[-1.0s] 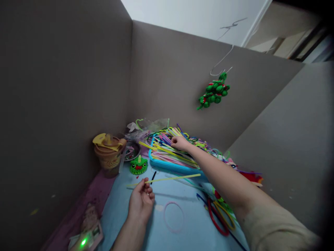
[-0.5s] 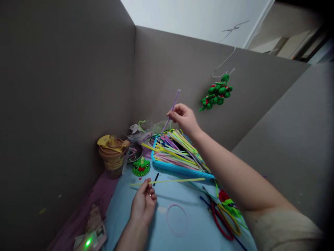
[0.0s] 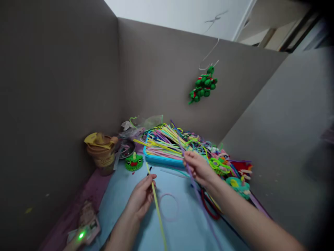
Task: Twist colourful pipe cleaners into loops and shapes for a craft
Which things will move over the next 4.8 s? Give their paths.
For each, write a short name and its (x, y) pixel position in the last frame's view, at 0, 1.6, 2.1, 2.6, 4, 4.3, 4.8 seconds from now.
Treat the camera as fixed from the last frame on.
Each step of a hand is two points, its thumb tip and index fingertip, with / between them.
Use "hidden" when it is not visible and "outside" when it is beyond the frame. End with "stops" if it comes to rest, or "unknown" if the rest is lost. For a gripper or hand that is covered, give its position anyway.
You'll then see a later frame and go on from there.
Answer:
yellow pipe cleaner: (157, 206) (172, 206) (169, 190) (172, 201) (174, 204) (174, 209) (183, 218)
purple pipe cleaner: (195, 187) (174, 205) (172, 190) (175, 200) (177, 203) (178, 208) (187, 218)
right hand: (183, 154)/(185, 157) (169, 194)/(172, 202) (167, 198)/(169, 205) (169, 196)/(171, 205) (170, 199)/(172, 206) (170, 199)/(173, 206) (173, 193)/(177, 200)

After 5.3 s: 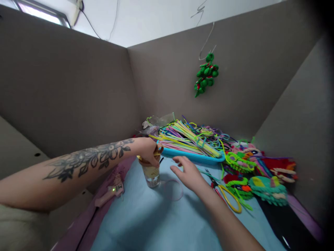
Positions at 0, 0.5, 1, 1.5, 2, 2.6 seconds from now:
yellow pipe cleaner: (176, 191) (179, 190) (183, 188) stops
purple pipe cleaner: (178, 190) (182, 188) (186, 186) stops
brown and yellow drinking bottle: (151, 169) (146, 171) (144, 164) (151, 167) (161, 195) (170, 201)
left hand: (159, 167)/(152, 156) (145, 172)/(139, 159) (144, 173)/(142, 161) (159, 178)/(152, 153) unknown
right hand: (172, 166)/(172, 160) (137, 150)/(149, 150) (145, 153)/(146, 152) (168, 150)/(168, 149) (196, 182)/(191, 181) (204, 193)/(201, 196)

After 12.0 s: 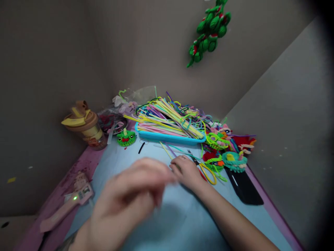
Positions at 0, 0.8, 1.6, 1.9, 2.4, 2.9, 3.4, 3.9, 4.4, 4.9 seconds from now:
yellow pipe cleaner: (167, 151) (167, 151) (167, 151) (167, 151) (167, 151) (167, 151) (167, 151) (167, 151) (167, 151) (167, 176)
purple pipe cleaner: (172, 151) (172, 151) (172, 151) (172, 151) (166, 156) (169, 160) (167, 157) (172, 158) (149, 156) (149, 171)
thin pink ring: (159, 177) (159, 177) (153, 164) (156, 165) (157, 166) (147, 151) (143, 146) (153, 163) stops
left hand: (152, 185)/(162, 173) (157, 168)/(154, 167) (149, 157)/(147, 161) (152, 158)/(148, 161) (153, 158)/(152, 164) (140, 150)/(141, 152) (140, 150)/(140, 152) (145, 155)/(143, 151) (143, 151)/(143, 154) (146, 158)/(146, 153)
right hand: (172, 165)/(171, 165) (177, 162)/(178, 159) (177, 164)/(176, 159) (170, 166)/(169, 158) (169, 162)/(167, 163) (175, 165)/(172, 163) (178, 166)/(169, 161) (178, 164)/(172, 158) (176, 166)/(173, 166) (168, 174)/(165, 171)

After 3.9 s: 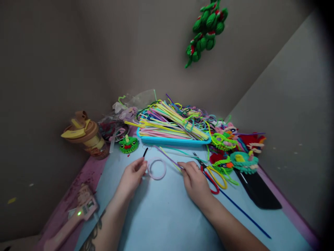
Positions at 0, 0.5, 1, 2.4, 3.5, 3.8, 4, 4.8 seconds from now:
yellow pipe cleaner: (177, 169) (177, 169) (175, 184) (167, 190) (162, 180) (163, 182) (164, 184) (142, 160)
purple pipe cleaner: (178, 167) (154, 167) (155, 183) (164, 192) (164, 189) (165, 191) (167, 195) (144, 165)
left hand: (149, 163)/(147, 158) (147, 159)/(148, 162) (151, 166)/(150, 160) (167, 175)/(161, 176) (160, 170)/(158, 167) (159, 170)/(157, 167) (162, 172)/(159, 169) (141, 157)/(138, 156)
right hand: (184, 170)/(178, 164) (183, 173)/(180, 173) (175, 181)/(171, 178) (167, 188)/(168, 183) (167, 180)/(169, 182) (163, 186)/(167, 185) (163, 189)/(167, 185) (176, 171)/(172, 174)

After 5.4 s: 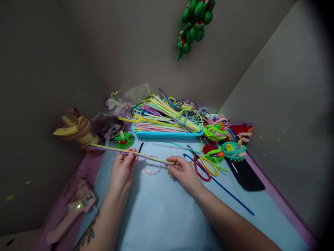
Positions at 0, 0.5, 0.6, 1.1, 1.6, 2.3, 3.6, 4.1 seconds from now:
yellow pipe cleaner: (135, 153) (141, 154) (141, 154) (138, 156) (133, 154) (142, 157) (140, 161) (137, 162)
purple pipe cleaner: (135, 155) (141, 156) (141, 156) (138, 158) (133, 156) (141, 159) (139, 163) (136, 164)
left hand: (134, 151)/(132, 151) (136, 155)/(136, 152) (136, 155)/(136, 152) (134, 154)/(134, 152) (146, 159)/(146, 157) (146, 160)/(146, 157) (137, 154)/(138, 149) (129, 153)/(130, 148)
right hand: (167, 167)/(167, 161) (168, 164)/(167, 161) (168, 163)/(168, 160) (172, 164)/(171, 162) (169, 167)/(166, 164) (168, 171)/(166, 170) (167, 183)/(167, 189) (172, 177)/(171, 183)

